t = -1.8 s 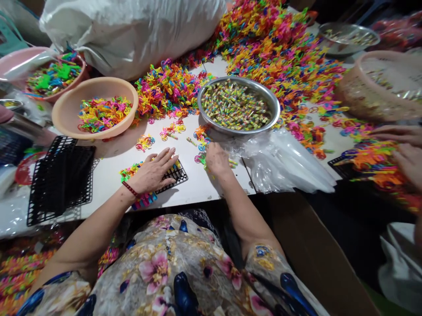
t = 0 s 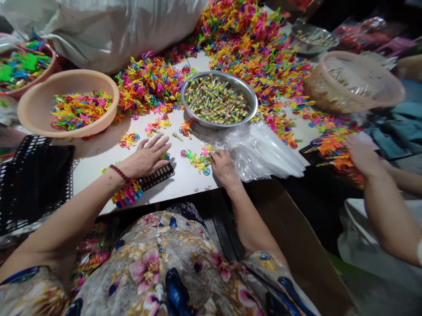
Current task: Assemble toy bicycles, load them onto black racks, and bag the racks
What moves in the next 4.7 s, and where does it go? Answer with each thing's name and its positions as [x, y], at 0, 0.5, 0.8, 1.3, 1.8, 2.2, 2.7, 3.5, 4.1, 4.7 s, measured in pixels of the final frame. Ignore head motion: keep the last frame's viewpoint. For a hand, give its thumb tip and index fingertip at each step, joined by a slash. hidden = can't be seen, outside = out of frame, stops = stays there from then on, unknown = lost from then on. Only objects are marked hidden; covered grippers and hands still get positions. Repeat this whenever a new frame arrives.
yellow toy bicycle with blue wheel: [202, 167] [202, 167] [188, 165] [145, 184] [147, 187] hidden hidden hidden hidden hidden
pink and yellow toy bicycle: [207, 152] [207, 152] [207, 152] [207, 152] [207, 152] [207, 152] [207, 152] [204, 152] [155, 182] [154, 183]
left hand: [166, 161]/[171, 147] [169, 160]/[172, 151] [159, 156]/[166, 144] [132, 189]/[137, 169] [143, 196]/[147, 175] [144, 193]/[147, 176] [149, 192]/[153, 177] [150, 195]/[151, 172] [143, 189]/[147, 168] [144, 190]/[152, 173]
right hand: [212, 158]/[208, 156] [209, 164]/[203, 161] [193, 166]/[187, 161] [149, 185]/[146, 189] [150, 187]/[139, 182] [146, 187]/[140, 185] [210, 155]/[210, 154] [215, 155]/[212, 155] [151, 184]/[148, 184] [153, 183]/[146, 182]

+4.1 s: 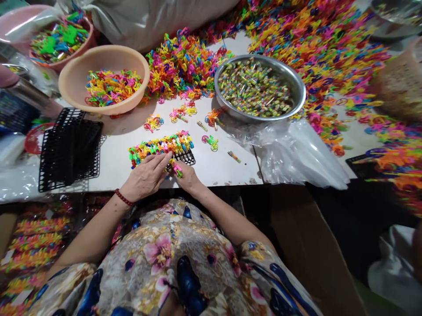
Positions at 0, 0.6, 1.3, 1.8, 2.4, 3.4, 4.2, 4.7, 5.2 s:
pink and orange toy bicycle: [176, 115] [176, 115] [176, 115] [176, 115] [175, 126] [162, 159] [164, 161] [161, 161] hidden
left hand: [165, 173]/[174, 152] [166, 174]/[176, 158] [167, 174]/[167, 163] [159, 170]/[158, 164] [159, 171]/[159, 164] [158, 167]/[159, 145] [161, 166]/[165, 147] [161, 165]/[166, 149] [162, 164]/[170, 152]
right hand: [172, 170]/[168, 169] [173, 169]/[167, 167] [195, 139]/[193, 141] [182, 120]/[180, 120] [178, 133]/[180, 129] [164, 163]/[158, 159] [165, 160]/[158, 157] [162, 161]/[158, 159] [220, 125]/[219, 123]

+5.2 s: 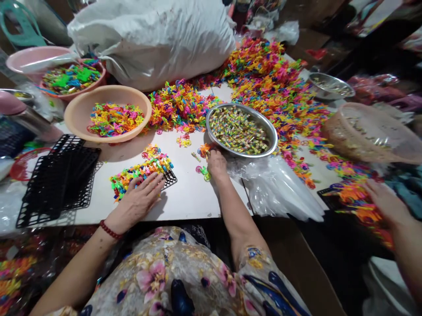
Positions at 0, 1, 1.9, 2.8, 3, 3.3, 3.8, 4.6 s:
black rack loaded with toy bicycles: [144, 179] [144, 179] [144, 179] [144, 179] [144, 179] [144, 179] [139, 183] [126, 186]
orange toy bicycle with red wheel: [206, 151] [163, 186] [160, 191] hidden hidden hidden hidden hidden
orange toy bicycle with blue wheel: hidden [201, 151] [201, 151] [163, 188] [162, 187] [160, 188] hidden hidden
small striped candy tube: [196, 157] [196, 157] [196, 157] [196, 157] [196, 157] hidden hidden [182, 183]
left hand: [157, 195]/[166, 183] [154, 194]/[161, 175] [159, 197]/[163, 181] [157, 193]/[161, 173] [158, 194]/[161, 174] [158, 195]/[163, 176] [159, 196]/[162, 181] [155, 155]/[154, 149]
right hand: [211, 157]/[210, 155] [159, 187]/[155, 185] [174, 171]/[173, 171] [159, 190]/[157, 193] [160, 191]/[156, 191] [161, 190]/[154, 190] [165, 189]/[160, 184] [185, 186]/[179, 184]

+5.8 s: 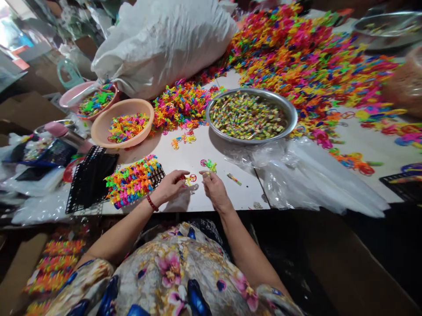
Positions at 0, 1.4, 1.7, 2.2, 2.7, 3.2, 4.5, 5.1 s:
green toy bicycle with pink wheel: [208, 165] [208, 165] [208, 165] [208, 165] [208, 165] [212, 167] [201, 180] [206, 178]
yellow toy bicycle with red wheel: [191, 179] [175, 194] [176, 194] [173, 194] [182, 190] [185, 181] stops
small striped candy tube: [204, 173] [194, 199] [196, 200] [199, 201] [199, 197] [193, 176] stops
small striped candy tube: [234, 179] [234, 179] [234, 179] [234, 179] [234, 179] [233, 179] [210, 188] [211, 186]
left hand: [186, 182]/[191, 175] [182, 183]/[181, 188] [184, 186]/[184, 188] [186, 187]/[185, 191] [190, 187]/[190, 188] [209, 165]/[211, 162] [197, 175]/[195, 182] [202, 171]/[201, 179]
right hand: [201, 175]/[197, 173] [186, 195]/[187, 193] [187, 197]/[188, 195] [189, 199]/[188, 196] [203, 191]/[199, 187] [228, 179]/[228, 176] [202, 186]/[201, 183] [205, 184]/[203, 182]

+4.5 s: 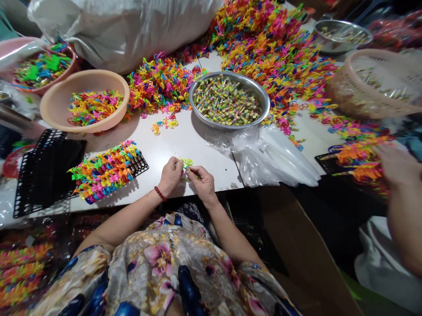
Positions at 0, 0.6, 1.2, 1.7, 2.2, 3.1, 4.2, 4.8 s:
light orange toy bicycle with blue wheel: [157, 127] [157, 127] [157, 127] [168, 135] [170, 156] [177, 170] [182, 172] [188, 173]
handful of striped candy tubes: hidden hidden hidden hidden [189, 156] [186, 170] [190, 175] [190, 175]
left hand: [181, 160]/[180, 167] [186, 157]/[185, 164] [160, 133]/[157, 126] [171, 134]/[168, 135] [170, 145]/[168, 153] [177, 158]/[173, 167] [180, 161]/[177, 169] [188, 160]/[182, 167]
right hand: [187, 171]/[186, 168] [190, 169]/[187, 167] [219, 119]/[216, 120] [213, 104]/[215, 107] [190, 160]/[189, 156] [182, 171]/[184, 175] [182, 174]/[183, 176] [182, 175]/[187, 185]

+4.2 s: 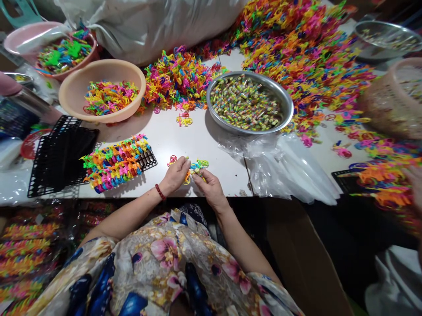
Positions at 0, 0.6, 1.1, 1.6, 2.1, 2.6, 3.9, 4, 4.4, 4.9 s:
yellow toy bicycle with pink wheel: [184, 120] [184, 120] [187, 119] [182, 126] [202, 162] [185, 174] [175, 175] [175, 175] [167, 175] [151, 162]
handful of striped candy tubes: [199, 176] [200, 177] [211, 174] [211, 178] [214, 170] [197, 179] [180, 188] [178, 189] hidden hidden
left hand: [191, 161]/[186, 169] [199, 161]/[191, 168] [196, 126]/[191, 121] [183, 119]/[180, 125] [202, 156]/[204, 161] [188, 165]/[183, 166] [174, 169]/[169, 177] [171, 168]/[166, 176] [149, 168]/[152, 168] [136, 164]/[142, 164]
right hand: [192, 175]/[192, 177] [192, 177]/[195, 187] [206, 175]/[204, 174] [207, 180]/[203, 179] [215, 168]/[211, 167] [191, 178]/[188, 172] [172, 185]/[169, 181] [170, 187]/[166, 182] [165, 178]/[163, 178] [140, 165]/[142, 164]

